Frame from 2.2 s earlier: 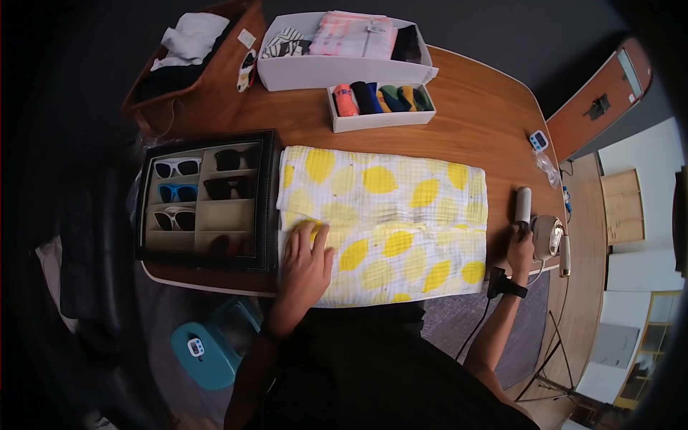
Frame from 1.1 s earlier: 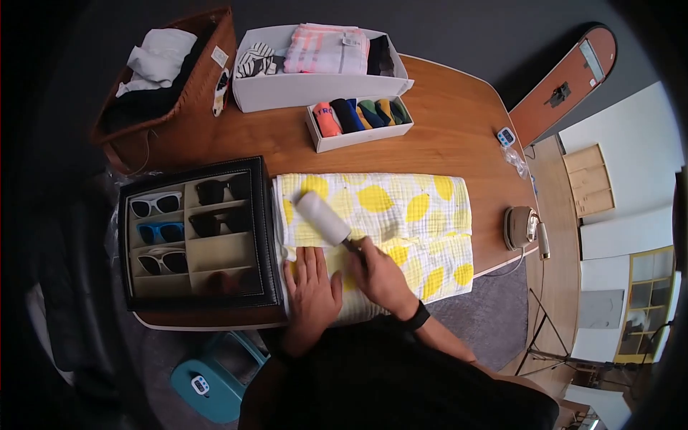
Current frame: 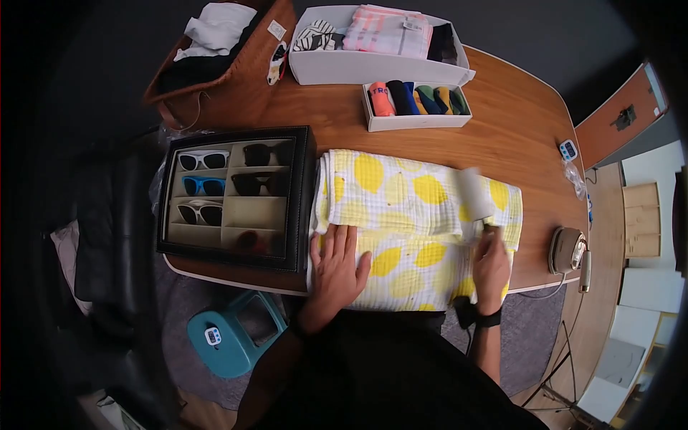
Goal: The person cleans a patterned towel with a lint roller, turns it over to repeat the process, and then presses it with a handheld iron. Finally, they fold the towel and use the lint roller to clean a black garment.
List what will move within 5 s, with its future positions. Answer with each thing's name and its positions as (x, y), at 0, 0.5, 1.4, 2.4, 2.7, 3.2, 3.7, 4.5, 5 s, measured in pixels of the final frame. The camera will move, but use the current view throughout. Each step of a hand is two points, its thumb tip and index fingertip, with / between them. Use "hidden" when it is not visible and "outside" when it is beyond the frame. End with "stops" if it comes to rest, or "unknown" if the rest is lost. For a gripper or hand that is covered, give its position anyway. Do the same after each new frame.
lint roller with gray handle: (480, 204) (349, 189) (368, 195) (504, 204) (454, 264) (491, 249) (511, 257) (436, 225) (476, 237)
lemon-patterned towel: (414, 234) (411, 235) (407, 234) (421, 236) (430, 236) (445, 236) (436, 236) stops
left hand: (367, 257)/(351, 225) (369, 255)/(350, 217) (372, 274)/(369, 249) (370, 258)/(376, 241) (381, 216)/(392, 203) (381, 191)/(387, 182) (373, 206)/(374, 199) (374, 195)/(374, 182) (360, 202)/(361, 193)
right hand: (484, 237)/(489, 229) (373, 207)/(376, 195) (392, 211)/(403, 205) (506, 230)/(506, 234) (479, 275)/(482, 273) (483, 244)/(485, 251) (510, 260)/(512, 263) (425, 244)/(435, 243) (474, 260)/(481, 259)

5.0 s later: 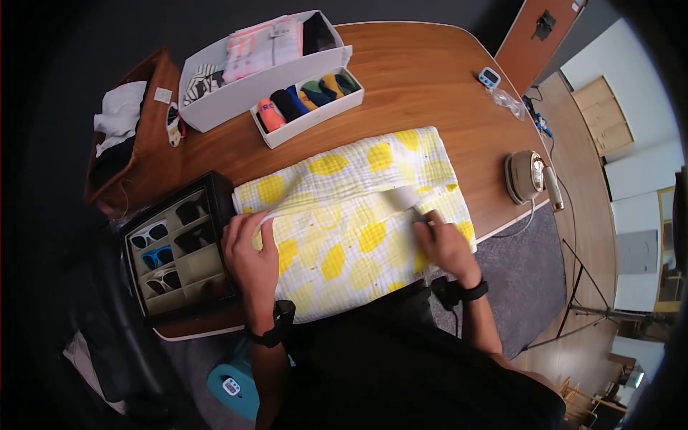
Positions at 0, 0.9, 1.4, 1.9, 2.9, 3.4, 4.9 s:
lint roller with gray handle: (411, 204) (447, 169) (467, 121) (474, 138) (436, 166) (438, 160) (330, 187)
lemon-patterned towel: (353, 224) (359, 219) (371, 218) (358, 226) (361, 230) (359, 230) (367, 200)
left hand: (270, 221)/(267, 213) (273, 254)/(272, 229) (259, 189)/(244, 179) (309, 210)/(302, 187) (301, 214)/(286, 191) (294, 234)/(287, 207) (316, 242)/(290, 214)
right hand: (417, 227)/(427, 223) (465, 182)/(460, 169) (466, 149)/(463, 152) (460, 171)/(459, 167) (435, 203)/(441, 199) (444, 192)/(450, 189) (364, 210)/(372, 204)

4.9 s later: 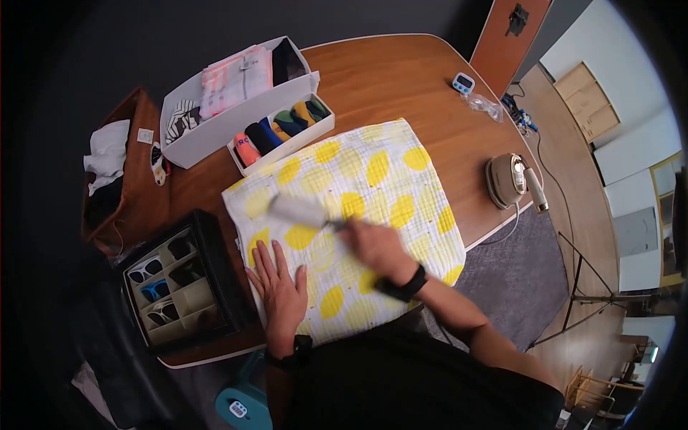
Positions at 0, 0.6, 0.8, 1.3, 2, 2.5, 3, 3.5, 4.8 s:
lint roller with gray handle: (310, 215) (356, 249) (436, 194) (469, 185) (395, 123) (365, 257) (398, 221) (442, 159) (350, 232)
lemon-patterned towel: (346, 224) (332, 237) (332, 236) (348, 224) (380, 210) (401, 205) (393, 231) (386, 231) (352, 238)
left hand: (300, 269)/(274, 244) (296, 271)/(263, 248) (295, 271)/(266, 247) (292, 274)/(278, 247) (364, 329)/(357, 299) (327, 253)/(295, 227) (332, 313)/(318, 297) (328, 254)/(290, 229) (339, 271)/(314, 237)
right hand: (344, 235)/(352, 227) (390, 258)/(396, 242) (441, 231)/(451, 235) (471, 223)/(481, 231) (426, 142)/(433, 136) (404, 268)/(410, 258) (431, 227)/(440, 221) (453, 189)/(463, 192) (389, 252)/(397, 239)

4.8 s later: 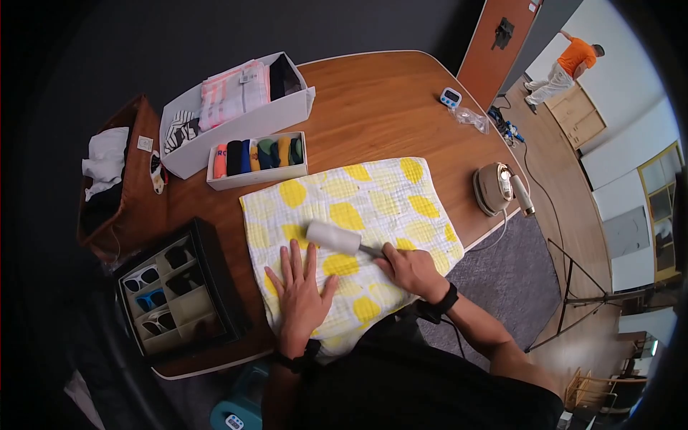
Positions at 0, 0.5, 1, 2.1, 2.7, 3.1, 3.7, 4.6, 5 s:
lint roller with gray handle: (344, 242) (401, 147) (366, 72) (413, 250) (458, 229) (421, 178) (403, 131) (380, 308) (338, 307)
lemon-patterned towel: (346, 247) (345, 247) (352, 219) (353, 225) (346, 226) (337, 234) (333, 234) (318, 251) (328, 247)
left hand: (334, 279)/(310, 247) (335, 283)/(316, 249) (339, 270)/(321, 238) (339, 269)/(316, 237) (343, 291)/(338, 262) (308, 300)/(298, 273) (332, 314)/(310, 278) (282, 302)/(278, 279) (276, 306)/(275, 287)
right hand: (382, 260)/(389, 247) (418, 169)/(418, 183) (383, 101)/(392, 104) (430, 286)/(440, 283) (465, 262)/(473, 268) (448, 197)/(455, 193) (422, 151)/(427, 151) (412, 316)/(413, 303) (377, 317)/(379, 304)

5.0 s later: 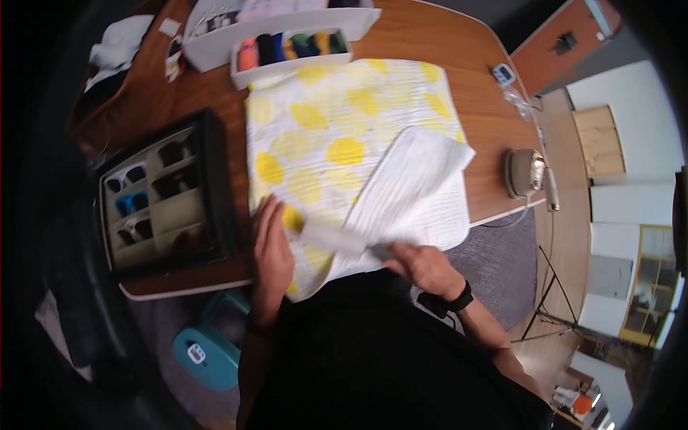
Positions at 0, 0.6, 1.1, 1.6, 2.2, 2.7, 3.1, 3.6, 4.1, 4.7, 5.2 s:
lint roller with gray handle: (346, 243) (418, 208) (503, 191) (450, 175) (389, 104) (383, 124) (396, 144) (445, 155) (427, 109) (426, 132) (327, 217)
lemon-patterned towel: (355, 172) (359, 167) (377, 164) (362, 162) (356, 162) (358, 166) (361, 165) (362, 167) (356, 167) (372, 166) (373, 170)
left hand: (278, 228)/(282, 204) (281, 229)/(288, 204) (388, 166)/(377, 140) (261, 169)/(247, 162) (269, 183)/(260, 160) (268, 190)/(262, 156) (273, 168)/(262, 161) (307, 220)/(271, 187) (284, 220)/(272, 221) (344, 215)/(331, 198) (265, 190)/(261, 196)
right hand: (388, 264)/(392, 250) (446, 230)/(451, 221) (489, 222)/(477, 233) (455, 216)/(449, 225) (411, 141)/(422, 144) (422, 145)/(429, 146) (438, 174)/(446, 172) (445, 192)/(453, 199) (427, 153)/(435, 152) (438, 171)/(439, 173) (377, 228)/(377, 215)

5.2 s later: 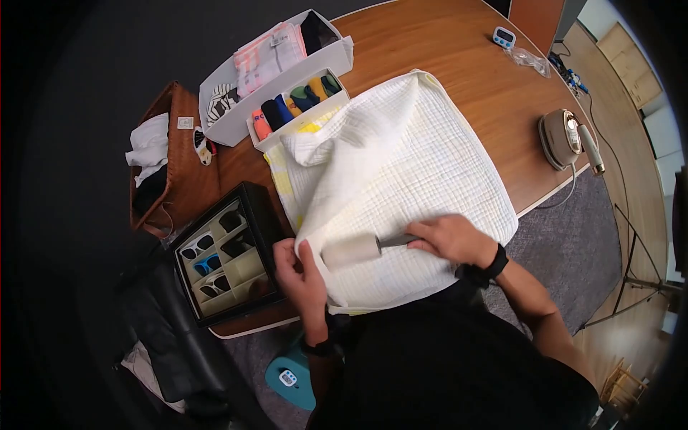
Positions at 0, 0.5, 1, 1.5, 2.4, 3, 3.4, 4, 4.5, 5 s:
lint roller with gray handle: (365, 247) (394, 161) (415, 152) (435, 143) (436, 161) (409, 192) (393, 167) (408, 194) (412, 208) (385, 213)
lemon-patterned towel: (392, 196) (376, 200) (374, 194) (401, 187) (387, 192) (384, 205) (386, 202) (373, 205) (398, 207) (386, 202)
left hand: (302, 240)/(301, 244) (344, 246)/(337, 239) (346, 248)/(341, 240) (352, 238)/(348, 234) (345, 244)/(344, 236) (314, 238)/(316, 240) (333, 229)/(332, 230) (325, 240)/(318, 225) (336, 178)/(325, 172) (337, 171)/(314, 145)
right hand: (412, 247)/(413, 234) (382, 180)/(387, 174) (351, 184)/(340, 152) (430, 155)/(442, 154) (474, 188)/(485, 184) (455, 218)/(459, 204) (427, 183)/(427, 175) (419, 195)/(412, 187) (420, 217)/(408, 203) (395, 223)/(384, 211)

